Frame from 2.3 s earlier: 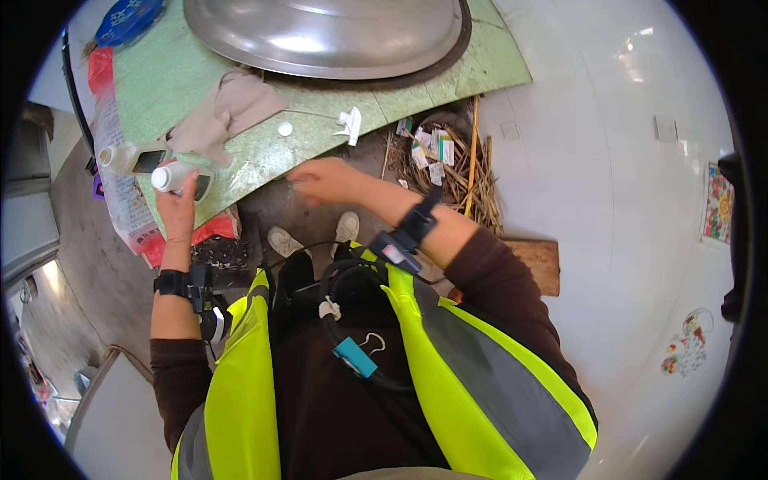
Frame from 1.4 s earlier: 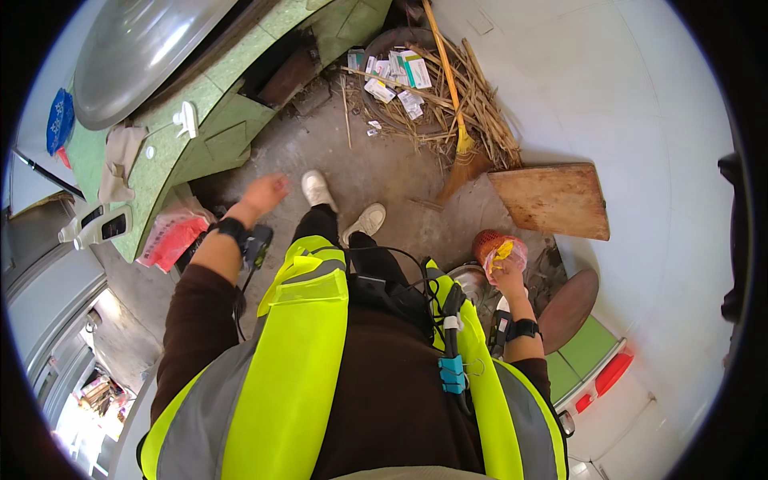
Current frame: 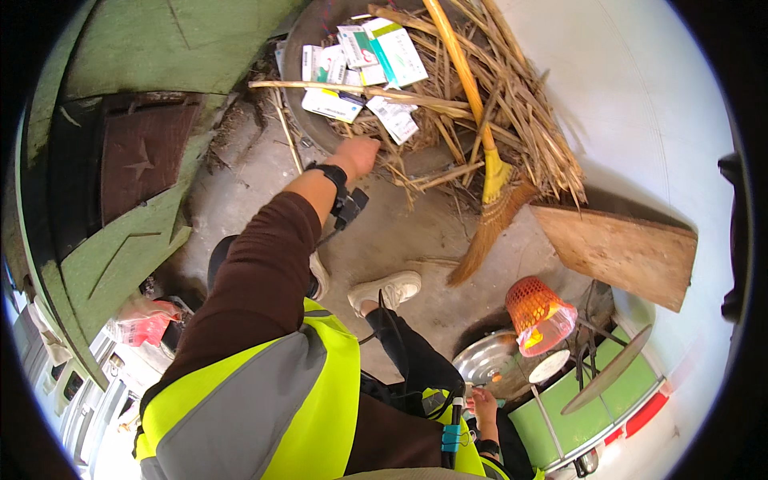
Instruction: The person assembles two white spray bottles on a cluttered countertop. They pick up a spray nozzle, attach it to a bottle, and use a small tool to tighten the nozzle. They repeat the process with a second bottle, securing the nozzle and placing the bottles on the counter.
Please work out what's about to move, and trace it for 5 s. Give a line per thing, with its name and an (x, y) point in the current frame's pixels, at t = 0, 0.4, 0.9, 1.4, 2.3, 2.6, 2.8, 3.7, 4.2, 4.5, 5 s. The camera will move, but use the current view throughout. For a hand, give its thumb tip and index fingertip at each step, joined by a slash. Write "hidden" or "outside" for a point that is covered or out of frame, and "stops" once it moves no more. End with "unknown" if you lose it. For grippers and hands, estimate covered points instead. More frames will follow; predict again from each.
long dry corn stalk: (358, 91) (358, 91) (358, 91) (357, 86) (361, 76) (360, 77) (356, 78) (400, 124) (391, 141) (386, 128) (334, 95)
left hand: (363, 156)/(371, 148) (355, 119)/(354, 116) (289, 141)/(288, 145) (328, 91)/(329, 76) (337, 88)/(331, 86) (342, 95)/(340, 90) (351, 92)/(341, 92) (395, 141)/(386, 130) (384, 177)/(384, 161) (369, 151)/(378, 138) (350, 73)/(386, 49)
right hand: (474, 394)/(472, 390) (485, 350)/(489, 348) (499, 325)/(503, 327) (494, 330)/(498, 331) (487, 329)/(493, 330) (487, 330)/(492, 331) (486, 331)/(491, 332) (495, 337)/(498, 334) (555, 330)/(560, 311) (534, 392)/(540, 380) (480, 442)/(480, 435)

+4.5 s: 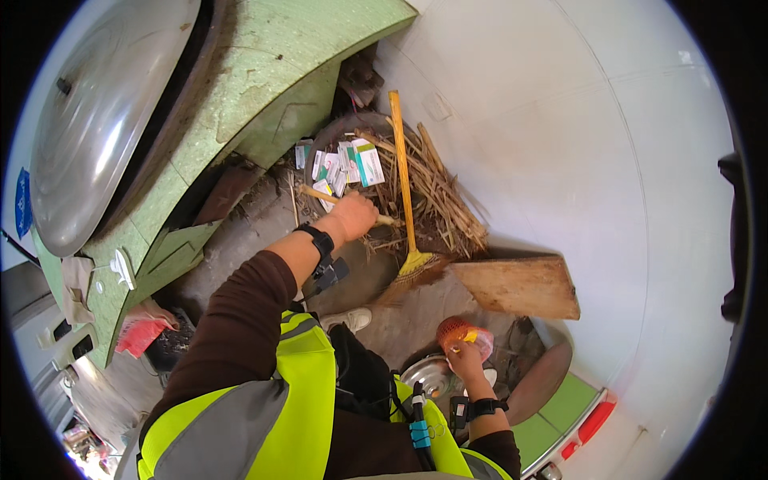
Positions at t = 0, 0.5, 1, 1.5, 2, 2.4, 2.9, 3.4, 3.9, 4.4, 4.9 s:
long dry corn stalk: (354, 209) (320, 180) stops
short dry stalk stick: hidden hidden hidden hidden hidden hidden hidden (467, 275) (505, 334) (558, 309) (597, 287)
left hand: (361, 221)/(364, 216) (359, 190)/(373, 181) (347, 249)/(348, 245) (374, 273)/(374, 266) (389, 273)/(387, 270) (426, 266)/(426, 264) (427, 239)/(425, 236) (464, 275)/(463, 270) (503, 335)/(501, 323) (560, 301)/(567, 282) (538, 286)/(565, 280)
right hand: (448, 352)/(451, 345) (426, 417)/(425, 414) (402, 446)/(402, 453) (403, 450)/(402, 444) (414, 444)/(410, 444) (396, 419)/(400, 416) (404, 403)/(403, 403) (420, 389)/(423, 386) (501, 343)/(505, 346) (554, 334)/(540, 342) (586, 310)/(574, 323)

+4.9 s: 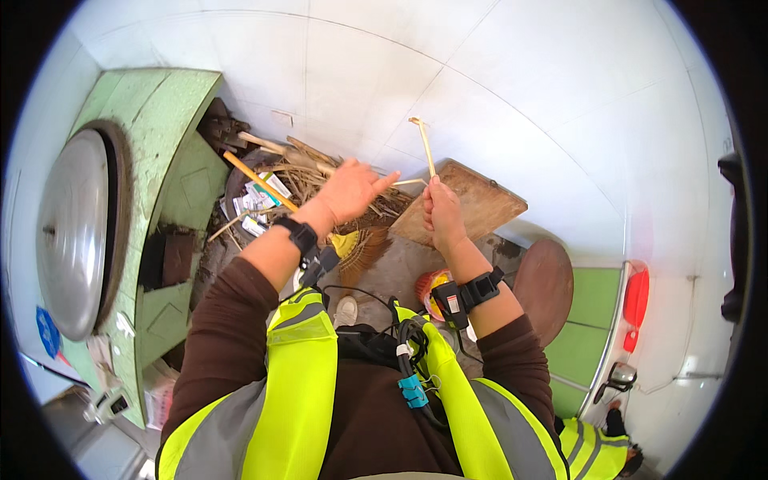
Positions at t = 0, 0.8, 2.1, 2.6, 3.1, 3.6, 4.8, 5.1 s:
short dry stalk stick: (427, 152) (352, 295) (106, 408) (107, 451) (97, 444) (95, 446) (147, 464) (169, 411)
left hand: (368, 188)/(393, 168) (340, 312)/(338, 299) (113, 428)/(113, 430) (100, 451)/(106, 448) (88, 438)/(96, 436) (86, 440)/(95, 438) (140, 460)/(148, 458) (166, 410)/(177, 413)
right hand: (436, 179)/(430, 197) (352, 302)/(364, 288) (110, 403)/(112, 395) (116, 412)/(107, 403) (117, 426)/(113, 419) (114, 426)/(112, 420) (116, 424)/(114, 418) (114, 413)/(112, 408)

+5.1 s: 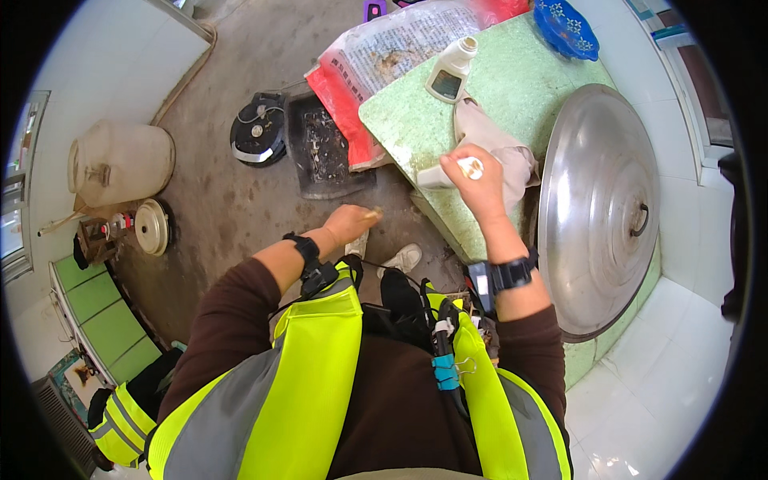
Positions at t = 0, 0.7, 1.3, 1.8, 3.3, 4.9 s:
white plastic spray bottle: (442, 175) (484, 343) (465, 391) (462, 416) (440, 152) hidden
left hand: (378, 218)/(363, 224) (445, 344)/(488, 320) (442, 383)/(462, 375) (438, 401)/(462, 398) (437, 174)/(439, 137) (75, 191)/(78, 188)
right hand: (443, 162)/(451, 164) (508, 350)/(508, 351) (485, 414)/(499, 415) (493, 425)/(490, 411) (432, 174)/(457, 129) (259, 41)/(268, 34)

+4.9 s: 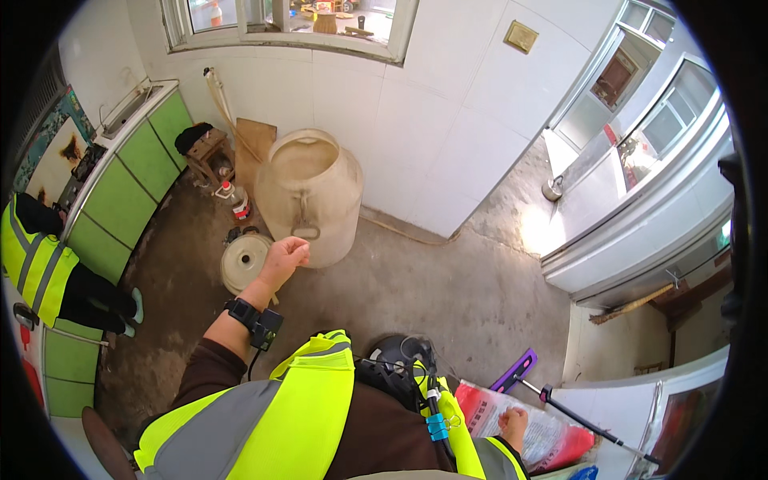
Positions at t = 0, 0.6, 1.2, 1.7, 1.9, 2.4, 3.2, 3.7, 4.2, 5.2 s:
rusty iron scissors: hidden hidden (659, 402) (659, 402) (659, 402) (655, 411) (657, 384) (601, 314) (549, 296) (334, 382)
left hand: (305, 247)/(309, 247) (458, 197)/(459, 198) (581, 269)/(582, 271) (641, 366)/(640, 369) (650, 385)/(649, 388) (649, 403)/(649, 406) (652, 376)/(650, 387) (590, 318)/(592, 326) (542, 306)/(531, 313) (349, 379)/(340, 386)
right hand: (507, 410)/(512, 408) (471, 421)/(466, 423) (550, 410)/(547, 411) (472, 380)/(471, 376) (497, 374)/(498, 370) (543, 318)/(543, 318) (538, 284)/(538, 283) (593, 304)/(578, 313) (515, 265)/(515, 279) (303, 338)/(289, 362)

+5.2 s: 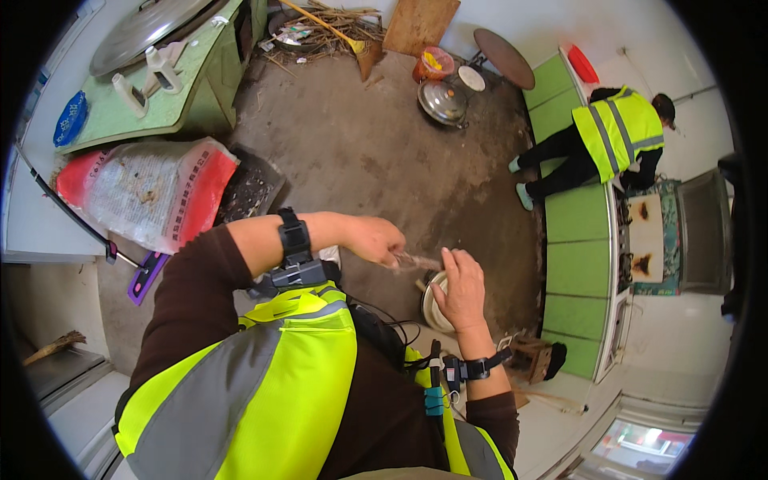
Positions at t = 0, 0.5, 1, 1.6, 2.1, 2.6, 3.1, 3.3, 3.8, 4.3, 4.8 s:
rusty iron scissors: (412, 260) (435, 60) outside (122, 37) (126, 37) (126, 35) (130, 36) (126, 42) (134, 38) (132, 43) (134, 49)
left hand: (392, 267)/(392, 254) (387, 27)/(388, 25) outside (119, 44)/(131, 47) (122, 51)/(135, 53) (127, 48)/(139, 51) (126, 53)/(139, 54) (121, 62)/(134, 58) (147, 50)/(144, 49) (145, 53)/(141, 56) (142, 57)/(138, 64)
right hand: (440, 287)/(451, 260) (434, 85)/(443, 98) (301, 21)/(298, 18) (179, 47)/(170, 47) (156, 76)/(150, 79) stops

